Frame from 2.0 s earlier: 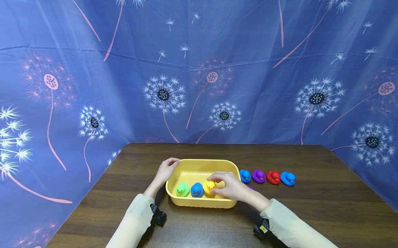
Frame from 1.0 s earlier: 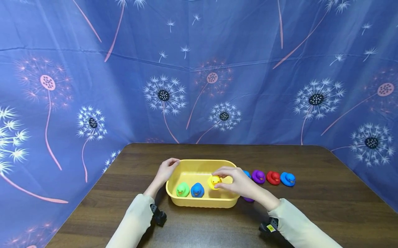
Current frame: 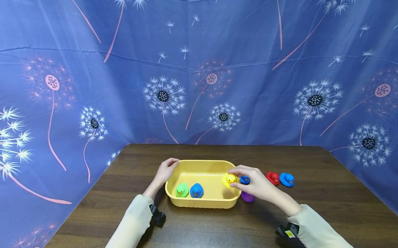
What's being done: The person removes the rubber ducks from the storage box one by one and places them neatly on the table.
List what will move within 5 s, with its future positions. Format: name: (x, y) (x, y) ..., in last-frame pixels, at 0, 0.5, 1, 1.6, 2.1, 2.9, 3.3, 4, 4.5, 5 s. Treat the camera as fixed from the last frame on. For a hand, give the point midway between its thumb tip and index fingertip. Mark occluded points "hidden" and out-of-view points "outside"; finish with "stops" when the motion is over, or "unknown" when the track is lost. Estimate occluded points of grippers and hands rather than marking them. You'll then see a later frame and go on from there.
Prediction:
yellow rubber duck: (230, 180) (236, 182) (241, 182) (251, 184) (257, 186) (263, 192) stops
right hand: (233, 182) (240, 184) (246, 185) (256, 186) (263, 189) (268, 193) (268, 195) (267, 193) (262, 186) (249, 182)

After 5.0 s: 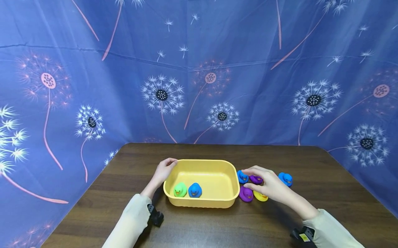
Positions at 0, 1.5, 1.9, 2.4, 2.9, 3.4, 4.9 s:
right hand: (247, 181) (203, 186) (198, 187) (195, 190) (195, 193) (197, 192) (197, 187)

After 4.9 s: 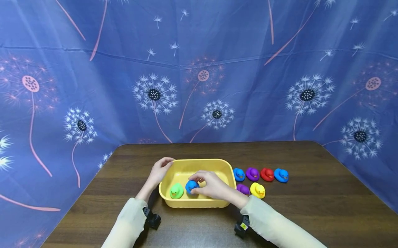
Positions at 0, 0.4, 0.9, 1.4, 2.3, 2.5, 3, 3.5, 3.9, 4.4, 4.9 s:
blue rubber duck: (192, 187) (196, 184) (201, 184) (204, 182) (216, 180) (220, 179) (228, 177) (236, 178) (244, 179) (255, 180) (264, 181)
right hand: (193, 188) (197, 185) (203, 185) (207, 185) (219, 181) (223, 179) (232, 178) (241, 179) (250, 180) (261, 180) (271, 182)

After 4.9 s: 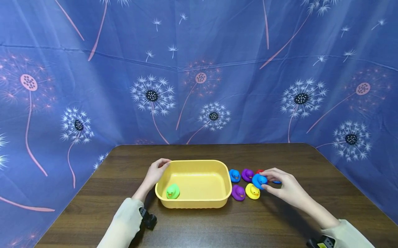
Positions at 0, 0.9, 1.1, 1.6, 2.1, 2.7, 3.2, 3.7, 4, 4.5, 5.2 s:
blue rubber duck: (259, 181) (269, 189) stops
right hand: (266, 182) (274, 190) (274, 192) (274, 193) (274, 190) (258, 182) (237, 180) (222, 180) (210, 181) (195, 183) (177, 186)

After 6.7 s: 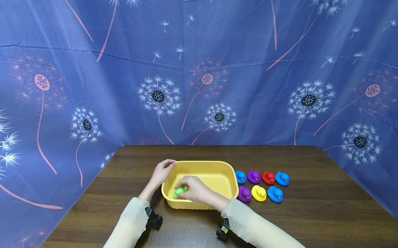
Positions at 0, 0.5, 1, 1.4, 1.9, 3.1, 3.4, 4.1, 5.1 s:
green rubber duck: (180, 192) (180, 192) (180, 192) (183, 192) (186, 189) (203, 185) (210, 184) (223, 181) (245, 180)
right hand: (178, 195) (180, 195) (181, 194) (183, 193) (187, 190) (205, 185) (212, 184) (226, 182) (249, 180)

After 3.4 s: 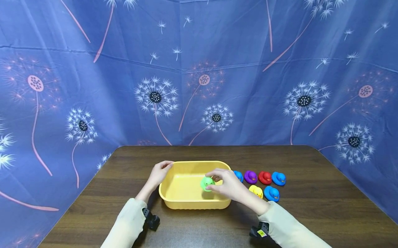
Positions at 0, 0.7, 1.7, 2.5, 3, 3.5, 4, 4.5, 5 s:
green rubber duck: (208, 184) (220, 181) (242, 180) (260, 181) (270, 181) (281, 183) (285, 188) (287, 194) (287, 194)
right hand: (209, 184) (223, 182) (246, 180) (264, 181) (275, 182) (286, 184) (291, 189) (292, 194) (293, 194)

